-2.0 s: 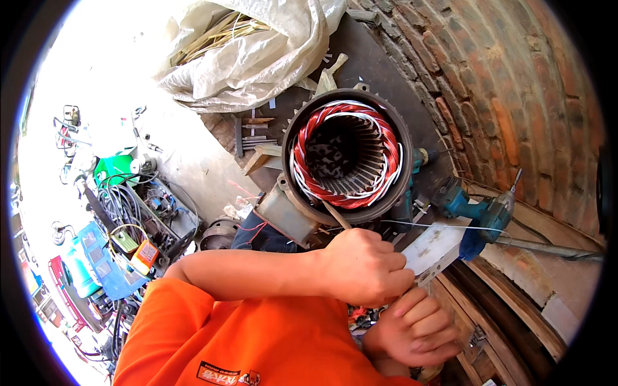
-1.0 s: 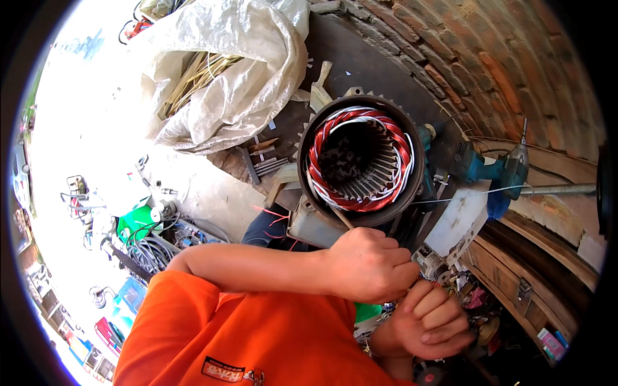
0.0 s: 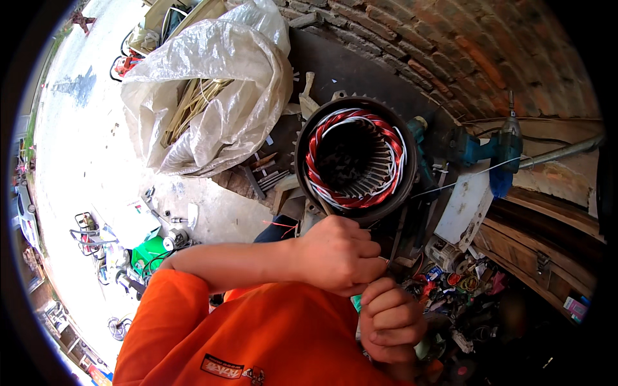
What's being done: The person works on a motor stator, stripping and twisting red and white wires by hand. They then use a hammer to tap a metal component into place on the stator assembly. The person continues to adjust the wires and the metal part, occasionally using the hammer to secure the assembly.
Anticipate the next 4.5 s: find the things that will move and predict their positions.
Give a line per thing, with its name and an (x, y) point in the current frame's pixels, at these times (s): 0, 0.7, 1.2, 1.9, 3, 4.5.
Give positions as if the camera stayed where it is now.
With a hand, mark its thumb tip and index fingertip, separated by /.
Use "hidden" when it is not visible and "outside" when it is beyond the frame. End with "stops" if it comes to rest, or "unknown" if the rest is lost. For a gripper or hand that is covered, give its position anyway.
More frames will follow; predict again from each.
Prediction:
flat wooden stick: (388, 263) (423, 293) (475, 258) (278, 158) (414, 156) (401, 154)
left hand: (371, 277)/(365, 267) (325, 251)/(321, 221) (300, 212)/(292, 176) (300, 212)/(319, 190) (297, 202)/(300, 167) (292, 158)/(289, 130)
right hand: (392, 347)/(377, 337) (513, 333)/(476, 344) (511, 250)/(492, 251) (325, 192)/(333, 184) (420, 160)/(426, 148) (294, 191)/(301, 185)

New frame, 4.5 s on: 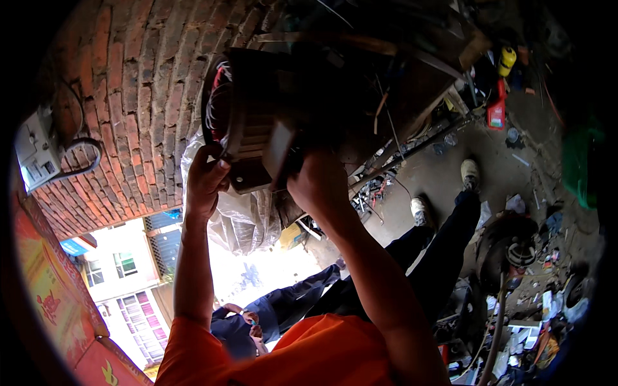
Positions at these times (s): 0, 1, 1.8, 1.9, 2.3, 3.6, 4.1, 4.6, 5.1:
left hand: (226, 159)/(223, 151) (249, 182)/(244, 167) (245, 185)/(238, 172) (244, 184)/(237, 170) (246, 184)/(238, 171) (229, 163)/(232, 155) (230, 167)/(227, 160) (228, 168)/(226, 158) (229, 158)/(229, 148)
right hand: (294, 170)/(299, 160) (341, 199)/(347, 169) (359, 212)/(363, 181) (366, 219)/(372, 183) (352, 216)/(359, 173) (247, 174)/(245, 159) (240, 159)/(242, 157) (242, 145)/(242, 139) (361, 203)/(363, 202)

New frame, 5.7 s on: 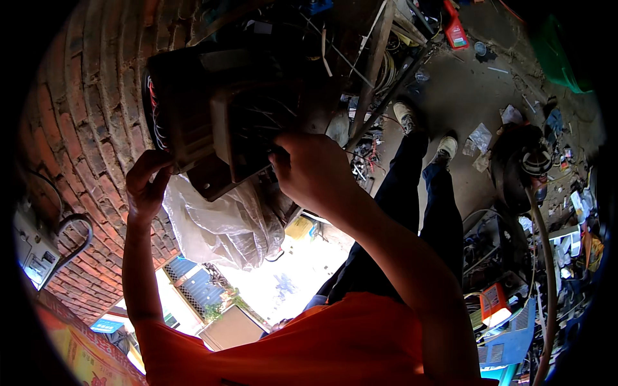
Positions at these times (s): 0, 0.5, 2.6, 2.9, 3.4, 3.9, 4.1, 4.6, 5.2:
thin red lead wires: (280, 145) (333, 144) hidden hidden hidden (360, 197) (343, 196) (324, 149) (318, 153)
left hand: (168, 165)/(170, 158) (168, 160)/(170, 155) (194, 163)/(190, 148) (195, 163)/(191, 149) (196, 164)/(194, 150) (197, 163)/(192, 148) (195, 164)/(191, 148) (172, 165)/(168, 154) (298, 132)/(318, 131)
right hand: (272, 159)/(281, 154) (256, 146)/(262, 142) (340, 154)/(337, 111) (335, 169)/(322, 122) (357, 159)/(346, 118) (338, 153)/(336, 118) (328, 146)/(322, 125) (334, 163)/(339, 167) (333, 161)/(337, 152)

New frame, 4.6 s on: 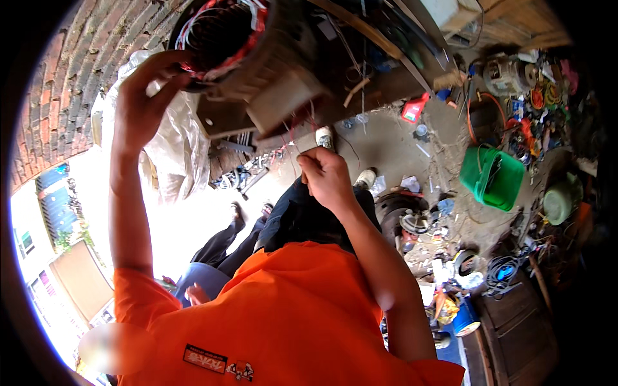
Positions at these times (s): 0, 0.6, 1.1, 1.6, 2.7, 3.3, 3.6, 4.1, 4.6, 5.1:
flat wooden stick: (377, 39) (377, 39) (377, 39) (377, 39) (377, 39) (377, 39) (377, 39) (377, 39) (377, 39) (346, 46)
thin red lead wires: (297, 145) (293, 144) (314, 129) (329, 121) (316, 129) (321, 147) (303, 171) stops
left hand: (180, 81)/(182, 66) (287, 121)/(294, 126) (303, 116)/(307, 114) (299, 118)/(317, 122) (303, 130)/(319, 142) (309, 153)/(294, 152) (244, 151)/(224, 139) (247, 117)/(236, 85) (251, 126)/(234, 95) (252, 151)/(228, 132)
right hand: (299, 158)/(299, 163) (300, 157)/(304, 152) (307, 102)/(312, 98) (339, 104)/(333, 106) (333, 123)/(331, 127) (337, 143)/(336, 136) (347, 137)/(349, 135) (354, 109)/(352, 100) (357, 79)/(358, 74) (360, 44)/(365, 32)

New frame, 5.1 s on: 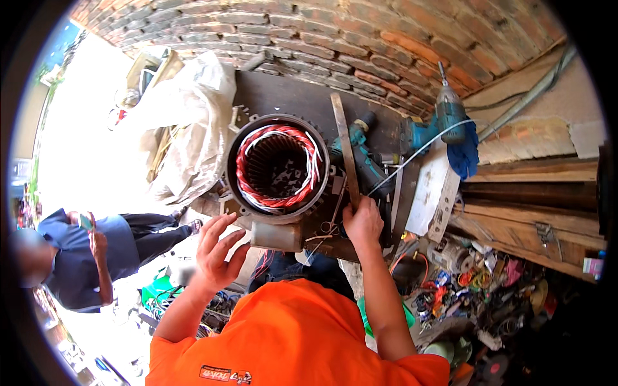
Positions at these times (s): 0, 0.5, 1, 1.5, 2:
flat wooden stick: (348, 164) (401, 213) (392, 209) (399, 209) (398, 183)
thin red lead wires: (264, 262) (272, 255) (280, 249) (286, 243) (277, 236)
left hand: (245, 247)/(241, 232) (289, 260)/(267, 238) (274, 240)/(276, 241) (286, 249)/(278, 247) (257, 258)/(237, 244)
right hand: (350, 205)/(361, 198) (386, 273)/(393, 270) (375, 247)/(386, 238) (387, 248)/(397, 237) (393, 214)/(405, 201)

